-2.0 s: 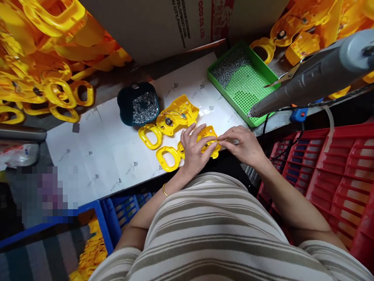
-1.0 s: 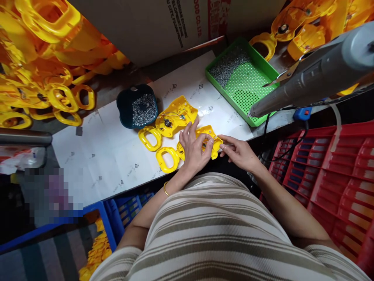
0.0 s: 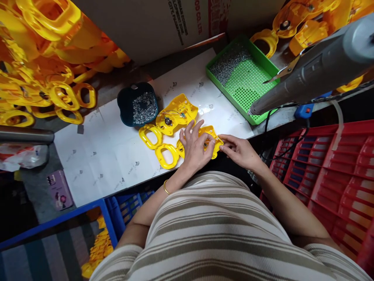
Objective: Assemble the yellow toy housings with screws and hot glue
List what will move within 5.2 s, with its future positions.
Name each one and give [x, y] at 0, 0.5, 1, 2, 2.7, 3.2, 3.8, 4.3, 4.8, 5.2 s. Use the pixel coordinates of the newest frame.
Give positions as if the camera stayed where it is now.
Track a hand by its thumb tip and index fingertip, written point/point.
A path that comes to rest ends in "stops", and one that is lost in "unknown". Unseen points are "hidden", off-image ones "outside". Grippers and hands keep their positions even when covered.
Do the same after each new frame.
yellow toy housing with loop handle: [190, 147] [188, 150] [185, 155] [187, 152] stops
left hand: [214, 141]/[211, 143] [209, 145]/[208, 147] [204, 152]/[203, 135] [158, 135]/[158, 130] [179, 111]/[180, 109] [182, 112]/[184, 113] [184, 108]/[185, 113] [190, 110]/[190, 114] [190, 109]/[190, 114] [183, 109]/[185, 113]
right hand: [219, 147]/[216, 137] [209, 145]/[209, 143] [203, 151]/[202, 146] [162, 116]/[162, 115] [178, 106]/[178, 107] [180, 104]/[183, 106] [192, 95]/[193, 97] [194, 110]/[195, 108] [188, 108]/[188, 110] [180, 107]/[181, 105]

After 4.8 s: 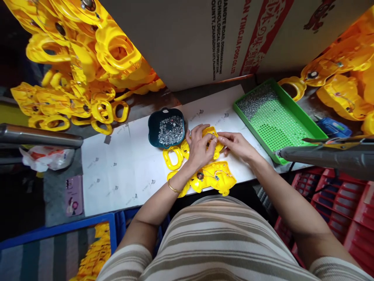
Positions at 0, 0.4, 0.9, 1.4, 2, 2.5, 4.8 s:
yellow toy housing with loop handle: [206, 178] [206, 178] [206, 178] [202, 188] [203, 186] [230, 175] hidden
yellow toy housing with loop handle: [196, 148] [194, 149] [197, 158] [192, 198] [202, 188] [245, 181] hidden
left hand: [216, 139]/[214, 142] [212, 141]/[212, 143] [216, 157]/[218, 135] [219, 180]/[218, 170] [199, 207]/[199, 185] [239, 200]/[235, 168] unknown
right hand: [216, 139]/[212, 137] [212, 141]/[210, 135] [213, 153]/[209, 141] [216, 181]/[208, 169] [221, 172]/[217, 162] [298, 203]/[286, 188] [174, 181]/[175, 173]

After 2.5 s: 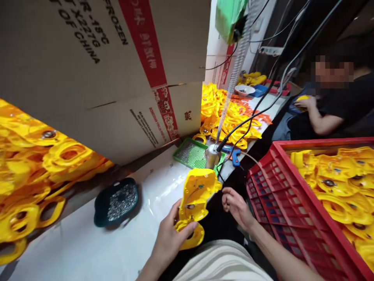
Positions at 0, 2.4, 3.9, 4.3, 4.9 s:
right hand: [227, 199]/[221, 194] [135, 266]/[136, 255] unknown

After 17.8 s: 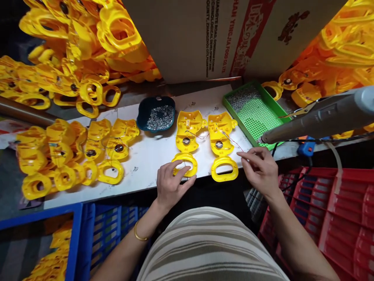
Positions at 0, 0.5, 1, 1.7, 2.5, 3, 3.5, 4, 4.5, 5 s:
yellow toy housing with loop handle and wires: [221, 144] [224, 146] [224, 146] [226, 147] [227, 150] [228, 148] [227, 147] [226, 149] [222, 157] [221, 156]
left hand: [192, 173]/[190, 167] [221, 154]/[222, 146] [225, 148]/[227, 143] [228, 147]/[225, 147] [223, 144]/[227, 139] [221, 128]/[225, 126] [218, 138]/[223, 126] [225, 161]/[220, 136] [219, 164]/[212, 139] [217, 158]/[215, 137]
right hand: [242, 159]/[236, 152] [233, 149]/[230, 149] [230, 145]/[227, 146] [229, 152]/[227, 144] [229, 159]/[225, 153] [229, 153]/[227, 148] [226, 148]/[225, 144] [225, 150]/[223, 146] [222, 160]/[217, 154] [221, 159]/[219, 155]

